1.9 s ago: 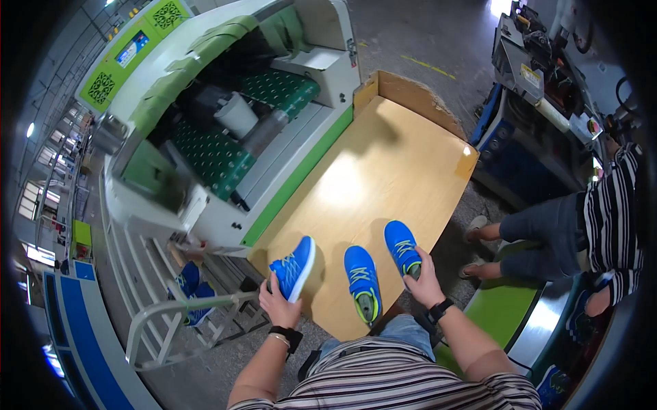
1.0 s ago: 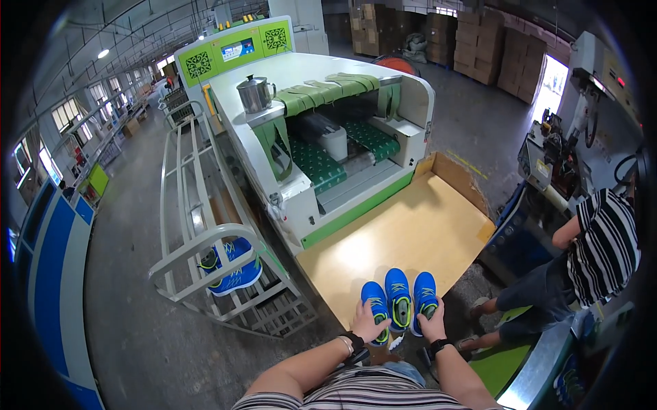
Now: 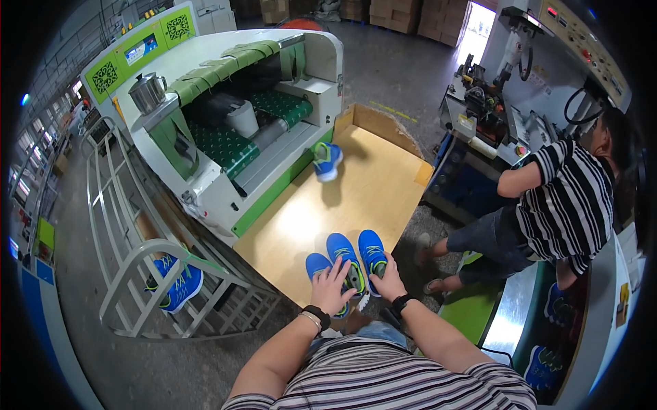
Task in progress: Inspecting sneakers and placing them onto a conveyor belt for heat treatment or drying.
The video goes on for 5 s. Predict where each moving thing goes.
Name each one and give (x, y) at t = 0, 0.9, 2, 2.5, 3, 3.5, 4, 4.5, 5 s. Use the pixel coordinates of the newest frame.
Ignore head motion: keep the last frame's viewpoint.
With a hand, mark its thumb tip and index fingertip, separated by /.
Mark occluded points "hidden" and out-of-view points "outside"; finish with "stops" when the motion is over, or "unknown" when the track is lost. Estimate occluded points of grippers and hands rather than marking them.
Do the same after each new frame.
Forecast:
blue sneaker with lime trim: (345, 260) (345, 260) (345, 260) (343, 264) (360, 256) (342, 261) stops
blue sneaker with lime trim: (373, 258) (377, 209) (277, 87) stops
blue sneaker with lime trim: (326, 161) (324, 161) (229, 121) (220, 119) stops
blue sneaker with lime trim: hidden (322, 179) (322, 179) (322, 179) (322, 179) (322, 179) (324, 165) (359, 211) (366, 250)
left hand: (354, 291)/(349, 262) (308, 185)/(296, 164) (242, 145)/(214, 143) (303, 279)/(287, 263) (301, 280)/(287, 258) (330, 246)/(322, 234) (355, 274)/(348, 256) (348, 272)/(345, 254) (347, 260)/(336, 244)
right hand: (372, 276)/(387, 252) (377, 242)/(391, 219) (303, 145)/(306, 126) (348, 276)/(352, 257) (370, 264)/(374, 245) (348, 239)/(346, 231) (325, 196)/(324, 168) (365, 237)/(370, 215) (354, 274)/(370, 244)

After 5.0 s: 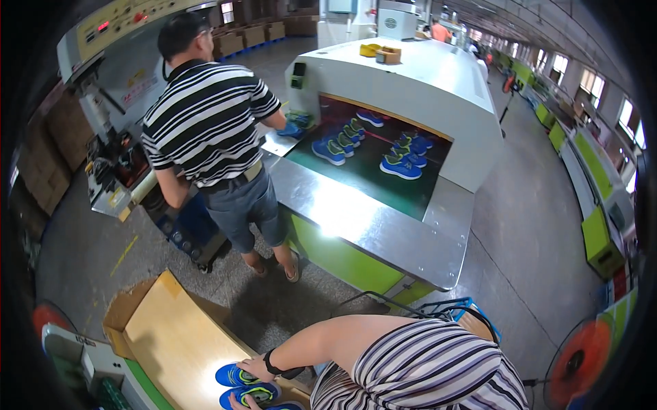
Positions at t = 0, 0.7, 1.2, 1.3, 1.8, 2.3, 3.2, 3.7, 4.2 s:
blue sneaker with lime trim: (234, 402) (234, 402) (234, 402) (234, 402) (234, 402) (234, 402) (234, 402) outside outside
blue sneaker with lime trim: (237, 375) (237, 375) (236, 379) (234, 379) (220, 367) (118, 363) hidden hidden hidden
blue sneaker with lime trim: hidden (175, 393) (175, 393) (175, 393) (174, 390) (156, 403) hidden hidden hidden
left hand: (247, 396)/(233, 398) (247, 397)/(236, 397) (255, 392)/(239, 391) (255, 392)/(239, 391) (187, 383)/(199, 379) (174, 407)/(181, 407) outside (270, 402)/(250, 405) (267, 405)/(249, 407)
right hand: (264, 382)/(234, 363) (260, 383)/(236, 364) (269, 373)/(242, 357) (270, 373)/(243, 357) (246, 361)/(236, 346) (147, 354)/(138, 340) (256, 396)/(238, 387) (275, 399)/(242, 382) (273, 401)/(243, 383)

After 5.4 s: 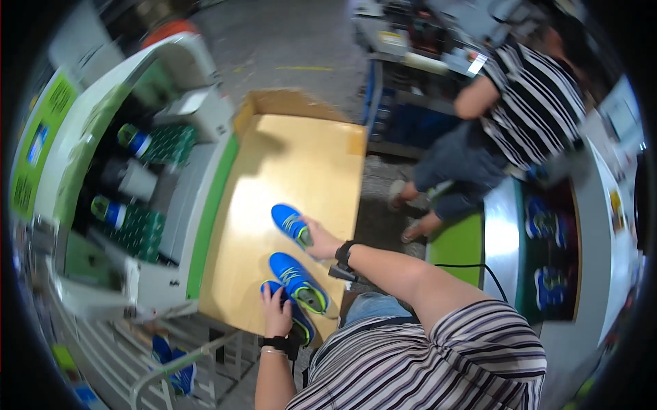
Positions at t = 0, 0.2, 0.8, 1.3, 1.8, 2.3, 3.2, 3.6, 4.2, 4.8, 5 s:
blue sneaker with lime trim: (298, 282) (298, 282) (298, 282) (298, 282) (298, 282) (298, 282) (298, 282) (298, 282) (313, 281) (320, 228) (320, 226)
blue sneaker with lime trim: (293, 225) (332, 254) (348, 279) (325, 274) (312, 250) (297, 214) (142, 139) stops
blue sneaker with lime trim: hidden hidden hidden (264, 185) (264, 185) (266, 198) (116, 211) stops
blue sneaker with lime trim: hidden hidden hidden hidden (418, 50) (418, 50) (418, 50) (418, 50) (418, 50) (242, 172) (245, 168)
left hand: (288, 302)/(281, 289) (288, 298)/(272, 280) (289, 289)/(279, 274) (304, 300)/(285, 281) (230, 256)/(222, 258) (289, 217)/(259, 205) (158, 232)/(129, 238) (306, 301)/(282, 285) (298, 320)/(279, 301) (236, 183)/(218, 195) (263, 191)/(236, 174)
right hand: (307, 248)/(301, 216) (321, 270)/(318, 238) (318, 287)/(320, 249) (321, 282)/(326, 249) (336, 266)/(333, 233) (327, 231)/(327, 204) (259, 226)/(252, 206) (324, 278)/(324, 256) (328, 286)/(319, 258) (335, 252)/(337, 221) (336, 255)/(337, 224)

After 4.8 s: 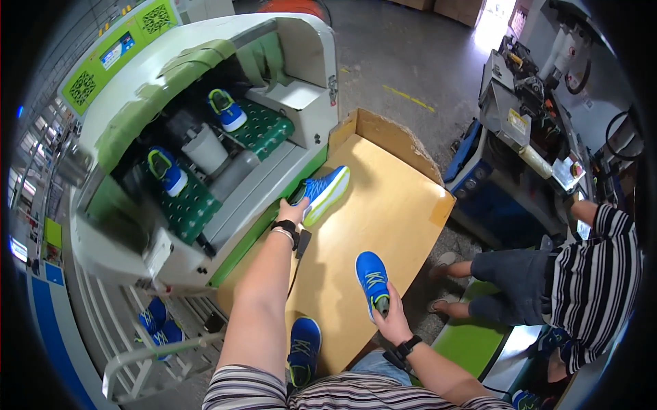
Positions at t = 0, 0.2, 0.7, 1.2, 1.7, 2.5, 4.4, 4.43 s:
blue sneaker with lime trim: (303, 351) (303, 351) (303, 351) (303, 351) (303, 351) (306, 340) (301, 320) (301, 320)
blue sneaker with lime trim: (374, 285) (374, 283) (374, 283) (315, 180) (227, 126) stops
blue sneaker with lime trim: (322, 194) (327, 192) (353, 205) (212, 199) (198, 185) (191, 139) stops
blue sneaker with lime trim: hidden hidden hidden hidden hidden (356, 208) (329, 303) (328, 304)
left hand: (309, 198)/(285, 198) (333, 219)/(313, 190) (361, 223)/(338, 196) (229, 224)/(189, 207) (191, 176)/(164, 171) (312, 365)/(291, 337) (317, 374)/(314, 358) (311, 377)/(307, 362)
right hand: (374, 311)/(391, 284) (374, 315)/(391, 287) (374, 317)/(391, 289) (343, 209)/(354, 173) (287, 209)/(296, 181) (316, 365)/(323, 340) (342, 320)/(345, 289) (343, 318)/(346, 289)

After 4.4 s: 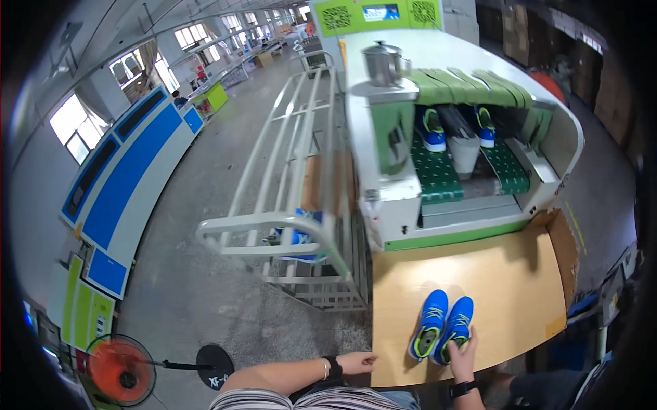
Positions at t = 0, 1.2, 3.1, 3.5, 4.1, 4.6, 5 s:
left hand: (372, 371)/(378, 358) (233, 373)/(232, 373) (193, 275)/(196, 277) (184, 279)/(186, 282) (195, 268)/(198, 268) (205, 274)/(208, 272) (225, 291)/(231, 288)
right hand: (450, 347)/(471, 328) (193, 307)/(192, 306) (81, 217)/(84, 217) (83, 217)/(85, 219) (78, 228)/(80, 233) unknown

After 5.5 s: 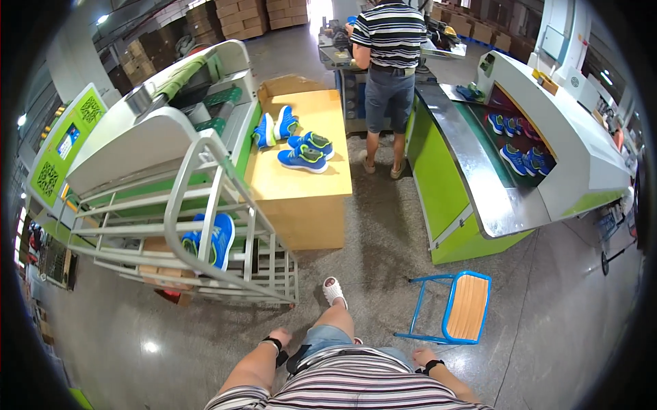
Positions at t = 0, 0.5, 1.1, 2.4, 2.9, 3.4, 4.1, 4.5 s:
blue sneaker with lime trim: (264, 131) (264, 131) (264, 131) (265, 133) (247, 108) (197, 112) stops
blue sneaker with lime trim: (285, 123) (285, 123) (285, 123) (280, 125) (262, 89) (216, 88) stops
blue sneaker with lime trim: hidden hidden (297, 89) (297, 89) (297, 89) (297, 89) (318, 109) (312, 110)
left hand: (291, 337)/(288, 337) (326, 206)/(319, 190) (319, 177)/(308, 163) (255, 146)/(259, 153) (250, 118)/(238, 127) (213, 123)/(199, 132) (326, 127)/(310, 127) (317, 119)/(307, 127)
right hand: (413, 354)/(413, 355) (408, 282)/(407, 283) (374, 181)/(373, 179) (284, 131)/(289, 135) (268, 97)/(270, 92) (235, 99)/(228, 85) (335, 115)/(332, 115) (346, 143)/(340, 143)

